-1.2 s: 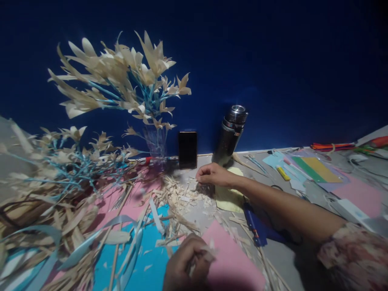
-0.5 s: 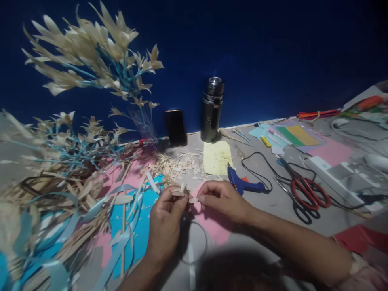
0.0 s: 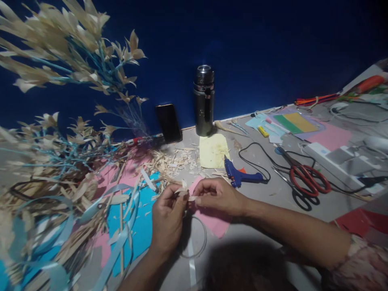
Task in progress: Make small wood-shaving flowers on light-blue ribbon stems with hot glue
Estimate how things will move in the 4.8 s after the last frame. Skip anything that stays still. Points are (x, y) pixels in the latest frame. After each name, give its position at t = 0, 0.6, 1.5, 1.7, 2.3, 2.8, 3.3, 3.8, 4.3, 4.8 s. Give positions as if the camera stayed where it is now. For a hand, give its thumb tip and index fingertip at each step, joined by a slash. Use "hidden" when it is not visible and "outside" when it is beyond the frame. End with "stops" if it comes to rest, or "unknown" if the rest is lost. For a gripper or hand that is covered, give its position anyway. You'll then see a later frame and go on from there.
small wood-shaving flower: (182, 190) (176, 188) (182, 188) (182, 188) (183, 190) (184, 195) (187, 194) (186, 195) (200, 206) (197, 205)
small wood-shaving petal: (193, 199) (192, 190) (192, 194) (193, 194) (192, 195) (192, 194) (195, 192) (195, 194) (201, 198) (198, 197)
left hand: (189, 192)/(186, 195) (186, 189)/(184, 194) (188, 191)/(184, 195) (188, 191)/(184, 195) (189, 193)/(185, 198) (192, 197)/(191, 196) (194, 198)/(193, 203) (198, 200)/(197, 203) (194, 205)/(199, 212) (190, 204)/(198, 206)
right hand: (194, 205)/(196, 201) (194, 194)/(197, 194) (193, 198)/(195, 196) (194, 196)/(198, 196) (194, 200)/(198, 199) (193, 203)/(197, 200) (199, 193)/(197, 191) (199, 194)/(200, 194) (200, 195)/(203, 197) (206, 187)/(203, 187)

